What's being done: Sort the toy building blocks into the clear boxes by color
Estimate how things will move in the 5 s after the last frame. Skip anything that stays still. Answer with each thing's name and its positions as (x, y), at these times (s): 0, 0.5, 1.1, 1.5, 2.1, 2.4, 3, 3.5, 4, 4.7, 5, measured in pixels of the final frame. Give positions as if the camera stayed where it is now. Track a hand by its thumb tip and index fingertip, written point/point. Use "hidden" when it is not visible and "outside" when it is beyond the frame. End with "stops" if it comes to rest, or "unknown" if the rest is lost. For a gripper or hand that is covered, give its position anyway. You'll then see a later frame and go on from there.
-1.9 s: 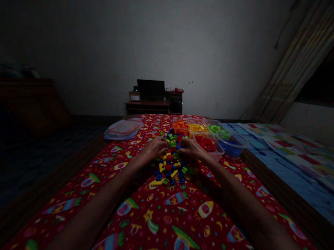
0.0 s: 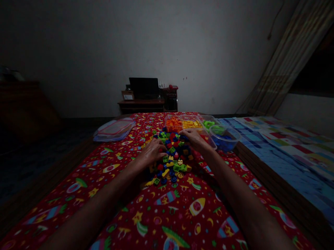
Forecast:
pile of mixed-color toy blocks: (170, 158) (170, 158) (170, 158) (170, 158) (164, 148) (160, 162) stops
blue toy blocks: (182, 137) (178, 139) (186, 131) (220, 131) hidden hidden hidden hidden hidden hidden hidden
red toy block: hidden hidden hidden hidden hidden hidden hidden hidden (174, 141) (185, 132) (197, 130)
left hand: (167, 154)/(166, 152) (168, 148)/(165, 148) (169, 146)/(165, 147) (171, 150)/(170, 151) (181, 173)/(183, 172) (167, 157)/(168, 157) (157, 145)/(161, 143) (166, 152)/(166, 150) (164, 145)/(163, 145) (164, 151)/(164, 147) (164, 149)/(164, 147)
right hand: (180, 133)/(181, 137) (175, 137)/(177, 141) (182, 131)/(183, 136) (218, 124)/(219, 124) (194, 124)/(193, 125) (188, 135)/(184, 136) (176, 149)/(172, 145) (177, 150)/(174, 150) (176, 145)/(169, 143) (183, 132)/(185, 132) (195, 129)/(196, 129)

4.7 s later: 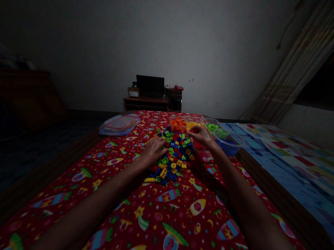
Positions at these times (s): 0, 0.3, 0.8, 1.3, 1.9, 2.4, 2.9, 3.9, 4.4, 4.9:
pile of mixed-color toy blocks: (171, 156) (171, 156) (171, 156) (164, 147) (164, 146) (165, 160) stops
red toy block: (190, 133) (201, 132) hidden hidden hidden hidden hidden hidden hidden hidden
red toy block: hidden (166, 144) (173, 137) (203, 134) hidden hidden hidden hidden hidden hidden
red toy blocks: hidden hidden hidden hidden hidden hidden hidden (178, 137) (202, 139) hidden
left hand: (168, 149)/(167, 146) (168, 147)/(168, 146) (176, 140)/(174, 135) (191, 168)/(195, 164) (185, 160)/(184, 158) (167, 145)/(170, 144) (165, 148)/(166, 146) (170, 136)/(169, 140) (162, 149)/(163, 146) (158, 148)/(159, 146)
right hand: (188, 133)/(189, 133) (200, 131)/(200, 131) (174, 146)/(169, 142) (204, 136)/(203, 135) (194, 136)/(192, 135) (185, 142)/(182, 144) (177, 152)/(175, 149) (178, 141)/(176, 138) (203, 136)/(204, 131) (171, 142)/(167, 140)

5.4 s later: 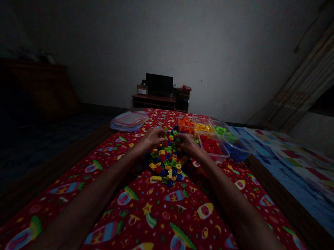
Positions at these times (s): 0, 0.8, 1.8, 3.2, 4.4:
pile of mixed-color toy blocks: (168, 159) (168, 159) (168, 159) (168, 159) (172, 145)
green toy blocks: (177, 141) (183, 133) (176, 136) (218, 116) hidden
left hand: (168, 140)/(167, 137) (169, 145)/(168, 147) (176, 141)/(174, 134) (164, 131)/(166, 131) (155, 135)/(158, 135)
right hand: (178, 144)/(174, 138) (180, 135)/(178, 132) (175, 133)/(173, 136) (213, 118)/(214, 118) (155, 177)/(152, 172)

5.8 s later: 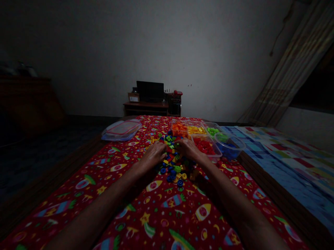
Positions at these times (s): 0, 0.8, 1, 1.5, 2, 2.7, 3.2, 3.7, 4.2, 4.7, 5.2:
green toy blocks: hidden hidden hidden (186, 141) (178, 142) (216, 124) hidden hidden hidden hidden hidden
green toy blocks: hidden hidden hidden hidden hidden hidden hidden hidden (149, 149) (151, 149) (176, 148)
left hand: (164, 155)/(165, 154) (169, 142)/(170, 137) (171, 146)/(173, 145) (169, 142)/(171, 137) (176, 141)/(173, 134) (163, 134)/(163, 132) (154, 141)/(156, 138) (158, 149)/(160, 147) (146, 151)/(149, 151) (150, 155)/(152, 154) (178, 150)/(176, 152)
right hand: (177, 148)/(175, 147) (179, 137)/(180, 135) (189, 133)/(187, 130) (188, 147)/(184, 144) (175, 146)/(171, 141) (213, 124)/(214, 121) (189, 136)/(185, 136) (188, 150)/(181, 149) (187, 149)/(179, 147) (185, 150)/(178, 147) (175, 154)/(170, 146)

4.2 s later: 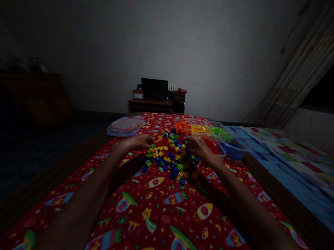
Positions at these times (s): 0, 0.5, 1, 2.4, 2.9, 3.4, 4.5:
green toy blocks: (152, 146) (154, 145) (179, 146) (220, 122) hidden hidden hidden
left hand: (149, 148)/(152, 147) (153, 151)/(155, 151) (181, 148)/(179, 150) (162, 133)/(162, 134) (159, 140)/(158, 139) (166, 147)/(170, 144) (159, 141)/(162, 142)
right hand: (190, 147)/(182, 145) (188, 148)/(181, 145) (178, 152)/(173, 143) (219, 123)/(216, 121) (190, 140)/(184, 139) (182, 146)/(176, 144) (181, 147)/(177, 144)

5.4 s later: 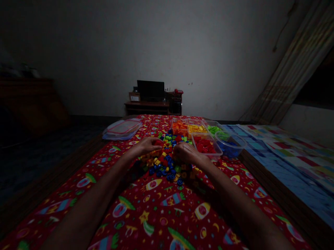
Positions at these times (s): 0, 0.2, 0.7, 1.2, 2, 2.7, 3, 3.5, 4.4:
red toy blocks: (159, 143) (160, 143) (168, 143) (171, 142) (203, 136) hidden hidden hidden hidden
yellow toy blocks: hidden hidden hidden hidden hidden hidden (155, 152) (160, 145) (164, 145)
left hand: (162, 148)/(162, 145) (164, 149)/(166, 143) (173, 148)/(174, 142) (173, 138)/(176, 144) (165, 135)/(169, 138) (148, 155)/(149, 149) (156, 158)/(159, 152) (161, 149)/(157, 150) (162, 149)/(164, 148)
right hand: (178, 153)/(176, 154) (179, 150)/(176, 151) (172, 151)/(171, 148) (170, 146)/(168, 139) (203, 133)/(200, 134) (185, 150)/(180, 151) (179, 151)/(176, 153) (180, 151)/(174, 151) (176, 147)/(172, 147)

